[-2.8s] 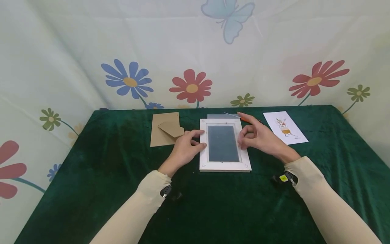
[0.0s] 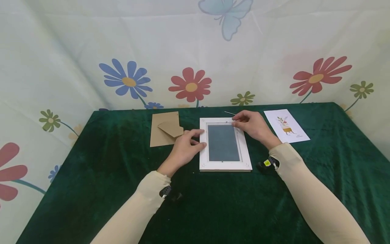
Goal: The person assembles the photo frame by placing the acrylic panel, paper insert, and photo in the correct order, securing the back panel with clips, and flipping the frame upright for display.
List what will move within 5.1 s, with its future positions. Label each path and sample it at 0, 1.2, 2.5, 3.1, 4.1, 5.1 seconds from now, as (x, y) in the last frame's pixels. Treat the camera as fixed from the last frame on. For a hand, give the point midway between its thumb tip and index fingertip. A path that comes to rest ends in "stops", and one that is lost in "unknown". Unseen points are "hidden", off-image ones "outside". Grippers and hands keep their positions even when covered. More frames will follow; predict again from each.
right hand: (229, 121) (229, 123) (231, 122) (249, 109) (278, 108) (288, 117)

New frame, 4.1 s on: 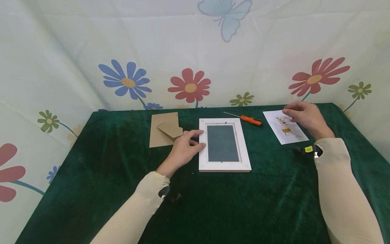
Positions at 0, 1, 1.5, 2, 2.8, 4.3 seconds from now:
white photo card with flower print: (285, 127) (285, 127) (284, 127) (284, 126) (284, 112) (257, 116)
right hand: (277, 109) (287, 117) (286, 120) (288, 120) (291, 102) (260, 104)

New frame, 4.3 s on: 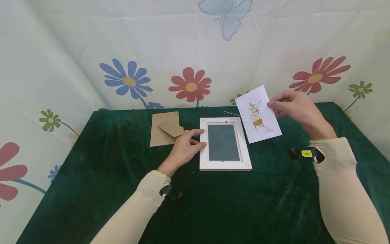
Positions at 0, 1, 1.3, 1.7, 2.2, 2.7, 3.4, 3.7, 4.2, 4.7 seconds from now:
white photo card with flower print: (258, 115) (250, 131) (250, 129) (246, 130) (244, 130) (241, 132) (232, 137) (231, 138) (229, 139) (229, 142)
right hand: (261, 103) (248, 112) (248, 112) (244, 114) (243, 115) (238, 118) (228, 123) (226, 124) (222, 126) (216, 129)

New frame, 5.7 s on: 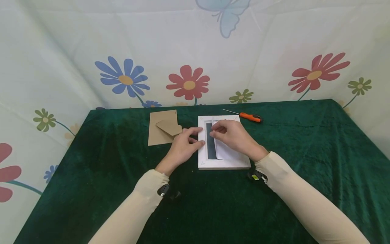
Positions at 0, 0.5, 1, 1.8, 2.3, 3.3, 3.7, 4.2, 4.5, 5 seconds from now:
white photo card with flower print: (229, 144) (226, 146) (223, 146) (222, 147) (221, 141) stops
right hand: (207, 132) (205, 134) (204, 137) (204, 139) (207, 135) (231, 121) (233, 123) stops

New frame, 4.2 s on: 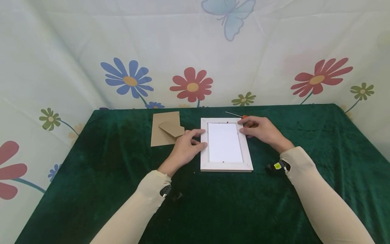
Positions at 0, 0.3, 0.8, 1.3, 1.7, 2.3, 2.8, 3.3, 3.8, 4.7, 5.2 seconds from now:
left hand: (201, 137) (201, 137) (203, 139) (199, 128) (177, 111) (157, 108) (152, 111) (152, 118) (154, 119) (155, 123) (156, 126)

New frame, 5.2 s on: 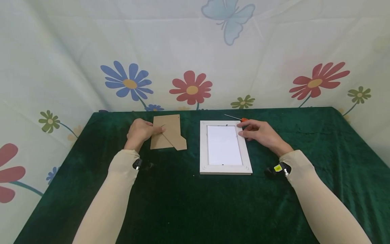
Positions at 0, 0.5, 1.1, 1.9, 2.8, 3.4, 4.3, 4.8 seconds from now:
brown back panel with stand: (166, 131) (167, 132) (168, 130) (169, 131) (175, 125) (189, 124) (204, 130) (209, 133)
left hand: (156, 129) (158, 130) (156, 127) (153, 121) (157, 113) (168, 112) (185, 117) (191, 119)

